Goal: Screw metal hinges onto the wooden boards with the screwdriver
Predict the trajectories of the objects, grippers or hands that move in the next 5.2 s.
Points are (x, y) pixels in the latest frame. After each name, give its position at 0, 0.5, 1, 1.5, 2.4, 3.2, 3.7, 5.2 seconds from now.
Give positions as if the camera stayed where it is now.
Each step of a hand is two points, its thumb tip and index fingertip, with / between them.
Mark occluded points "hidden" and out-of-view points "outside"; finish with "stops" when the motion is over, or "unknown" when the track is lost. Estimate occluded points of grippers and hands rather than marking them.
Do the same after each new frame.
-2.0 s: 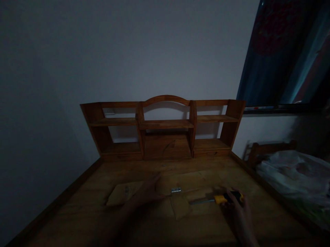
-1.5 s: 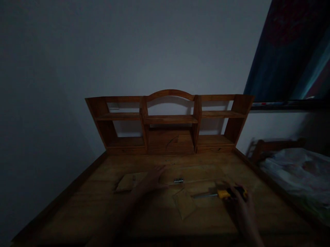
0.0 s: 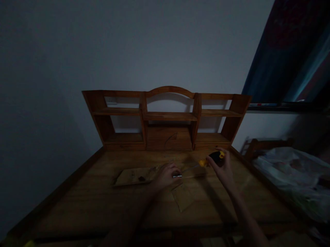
yellow and black screwdriver: (204, 163) (196, 160) (183, 157) (179, 156) (181, 156) (201, 149) hidden (225, 184)
left hand: (182, 178)/(181, 175) (180, 177)/(180, 175) (180, 177)/(179, 176) (180, 177)/(179, 176) (178, 173)/(179, 175) (182, 174)/(180, 174) (179, 178)/(178, 175) (182, 173)/(183, 173)
right hand: (209, 158)/(217, 149) (197, 154)/(202, 145) (182, 150)/(183, 143) (179, 149)/(175, 144) (180, 148)/(178, 144) (211, 146)/(213, 141) unknown

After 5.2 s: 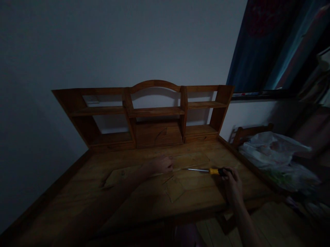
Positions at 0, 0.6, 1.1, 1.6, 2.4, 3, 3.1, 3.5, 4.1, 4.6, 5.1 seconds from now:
yellow and black screwdriver: (213, 172) (213, 172) (213, 172) (214, 171) (207, 165) (170, 154) (170, 155) (168, 154) (164, 153) stops
left hand: (172, 167)/(173, 166) (156, 153)/(157, 154) (162, 162)/(163, 162) (165, 168)/(166, 169) (164, 165)/(165, 164) (164, 172)/(165, 171) stops
right hand: (224, 171)/(226, 168) (224, 171)/(226, 168) (224, 171)/(225, 168) (224, 171)/(226, 168) (218, 163)/(220, 161) (171, 146)/(175, 142) (171, 146)/(175, 143) (169, 145)/(174, 141) (163, 145)/(167, 140) (161, 144)/(159, 138) (159, 142)/(159, 139)

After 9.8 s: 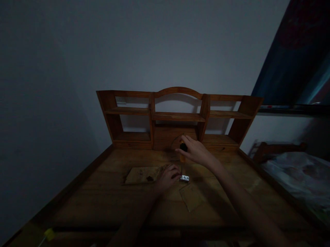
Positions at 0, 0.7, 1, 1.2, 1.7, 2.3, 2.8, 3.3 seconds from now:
yellow and black screwdriver: (183, 157) (184, 158) (183, 157) (183, 157) (184, 157) (183, 157) (199, 151) (239, 184)
right hand: (181, 150)/(180, 143) (182, 150)/(179, 143) (182, 149)/(180, 142) (184, 151)/(179, 144) (182, 148)/(181, 143) (183, 152)/(182, 145) (203, 142)/(207, 136) (249, 186)/(250, 184)

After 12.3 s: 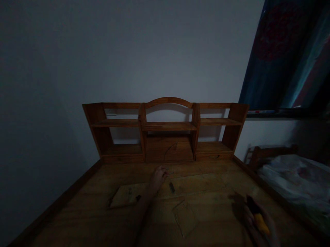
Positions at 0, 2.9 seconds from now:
left hand: (165, 175)/(167, 175) (152, 177)/(151, 173)
right hand: (247, 217)/(253, 204) (256, 209)/(253, 204)

